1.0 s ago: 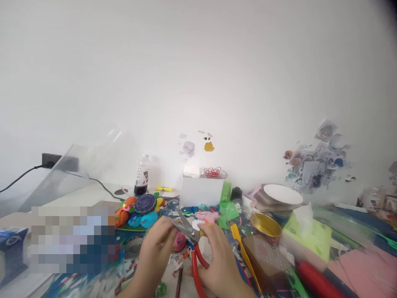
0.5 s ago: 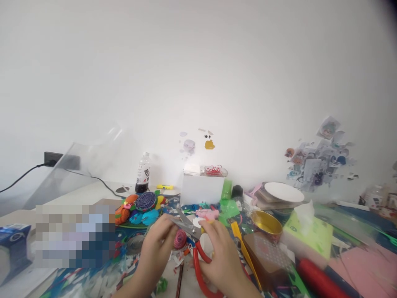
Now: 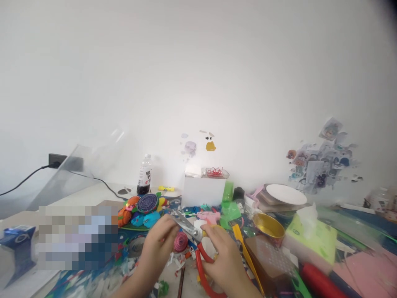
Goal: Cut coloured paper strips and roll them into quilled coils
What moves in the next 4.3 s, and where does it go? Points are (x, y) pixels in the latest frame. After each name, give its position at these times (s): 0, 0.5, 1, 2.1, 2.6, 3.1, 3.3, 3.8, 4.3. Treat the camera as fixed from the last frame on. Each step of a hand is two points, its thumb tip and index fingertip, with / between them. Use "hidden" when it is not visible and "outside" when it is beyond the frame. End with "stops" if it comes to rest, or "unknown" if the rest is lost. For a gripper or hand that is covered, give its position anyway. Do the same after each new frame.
red-handled scissors: (200, 247) (214, 231) (212, 239) hidden (218, 248) (218, 248) (218, 248) (231, 238) (216, 285)
yellow-handled scissors: hidden hidden hidden (237, 237) (237, 237) (220, 231) (215, 229) (229, 209) (217, 265)
yellow corrugated paper strip: hidden (182, 221) (178, 240) (202, 247) (181, 272) (175, 212) (167, 208) (157, 204) (157, 205)
left hand: (179, 225)/(182, 234) (182, 223)/(184, 226) (179, 218)/(182, 215) (200, 260)/(196, 266) (194, 236)/(194, 248) (178, 215)/(181, 211) (169, 210)/(174, 205) (164, 208)/(170, 202) (163, 208)/(169, 221)
right hand: (205, 255)/(200, 228) (216, 235)/(217, 216) (220, 243)/(215, 225) (215, 239)/(206, 236) (192, 256)/(184, 250) (221, 235)/(219, 228) (219, 236)/(220, 231) (235, 214)/(234, 216) (219, 267)/(223, 267)

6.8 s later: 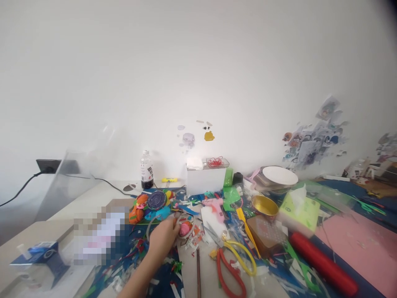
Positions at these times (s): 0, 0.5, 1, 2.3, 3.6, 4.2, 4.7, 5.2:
yellow corrugated paper strip: (174, 217) (175, 213) (172, 214) (185, 214) (182, 215) (179, 216) (177, 218) (186, 221)
white tape roll: (185, 226) (186, 217) (186, 216) (195, 205) (189, 205) (193, 212) (192, 211) (196, 215)
left hand: (176, 224)/(175, 230) (177, 217)/(176, 222) (176, 218)/(173, 228) (192, 222)/(192, 223) (189, 224)/(189, 223) (191, 225)/(191, 230) (188, 227)/(190, 232) (195, 234)/(199, 233)

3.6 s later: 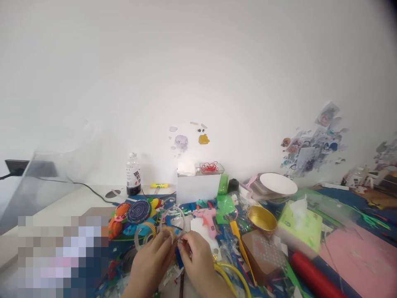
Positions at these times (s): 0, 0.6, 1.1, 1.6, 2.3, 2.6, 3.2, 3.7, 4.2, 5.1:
yellow corrugated paper strip: (166, 232) (161, 233) (158, 236) (169, 241) (157, 254) (142, 253) (139, 255) (142, 254) (143, 250) (145, 246)
white tape roll: (174, 221) (179, 229) (178, 227) (183, 232) (195, 227) stops
left hand: (172, 244)/(174, 242) (174, 246)/(174, 251) (171, 247)/(173, 254) (178, 259)/(185, 255) (171, 259)/(184, 252) (177, 246)/(181, 239) (175, 247)/(180, 247) (174, 250)/(180, 249) (174, 247)/(179, 247) (179, 247)/(183, 244)
right hand: (182, 243)/(180, 246) (184, 244)/(184, 256) (183, 243)/(183, 255) (200, 222)/(199, 213) (183, 248)/(179, 235) (191, 236)/(190, 226) (186, 251)/(180, 252) (186, 244)/(184, 251) (188, 245)/(185, 251) (187, 238)/(190, 242)

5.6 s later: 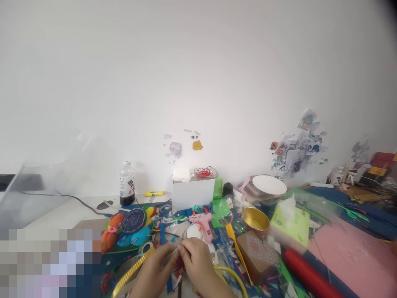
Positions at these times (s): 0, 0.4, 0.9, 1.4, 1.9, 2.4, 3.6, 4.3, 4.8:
yellow corrugated paper strip: (136, 267) (134, 273) (137, 275) (137, 273) (133, 270) (134, 275) (137, 275) (139, 278) (144, 279)
left hand: (180, 252)/(182, 257) (177, 249)/(177, 250) (176, 254)/(180, 259) (177, 252)/(179, 251) (176, 249)/(178, 251) (176, 249)/(175, 258) (177, 250)/(179, 256) (174, 252)/(175, 228) (177, 259)/(179, 240)
right hand: (181, 245)/(182, 257) (182, 247)/(180, 255) (182, 250)/(177, 259) (185, 246)/(178, 251) (190, 236)/(184, 238) (176, 247)/(177, 252) (177, 246)/(176, 249) (174, 253)/(174, 248) (176, 250)/(185, 251)

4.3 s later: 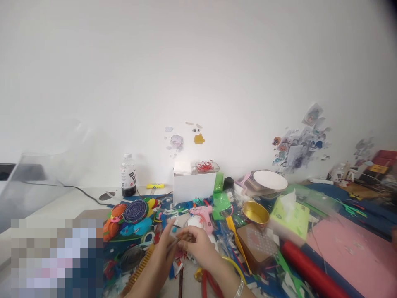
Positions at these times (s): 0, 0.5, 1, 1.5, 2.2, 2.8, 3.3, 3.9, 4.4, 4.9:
yellow corrugated paper strip: (142, 264) (147, 265) (145, 260) (143, 257) (142, 255) (141, 252) (139, 250) (141, 247) (139, 251) (142, 253)
left hand: (176, 241)/(177, 218) (179, 248)/(180, 230) (182, 242)/(180, 249) (181, 241)/(181, 247) (179, 240)/(175, 254) (179, 240)/(182, 243) (180, 237)/(178, 241) (180, 236)/(178, 247) stops
right hand: (176, 242)/(176, 237) (178, 239)/(187, 240) (186, 245)/(182, 246) (182, 244)/(182, 246) (181, 245)/(179, 251) (182, 241)/(182, 246) (181, 240)/(181, 247) (180, 240)/(179, 246) (180, 241)/(180, 251) (180, 244)/(180, 252)

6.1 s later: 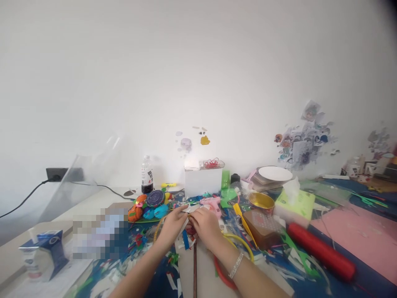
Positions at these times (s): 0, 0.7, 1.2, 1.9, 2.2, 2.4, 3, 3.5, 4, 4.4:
yellow corrugated paper strip: (161, 223) (181, 230) (184, 229) (192, 219) (194, 218) (193, 218) (192, 224) (192, 226) (192, 226) (190, 222)
left hand: (190, 212)/(191, 206) (184, 207)/(183, 202) (185, 204)/(179, 204) (192, 213)/(188, 209) (193, 213)/(197, 211) (193, 214)/(193, 213) (191, 219)/(189, 209) (194, 218)/(192, 208) (192, 221)/(191, 211) (190, 216)/(189, 210)
right hand: (191, 216)/(190, 222) (181, 222)/(186, 211) (185, 226)/(184, 212) (188, 222)/(185, 217) (190, 217)/(189, 215) (190, 220)/(186, 214) (190, 225)/(181, 221) (190, 224)/(187, 218) (189, 226)/(184, 223) (188, 222)/(183, 216)

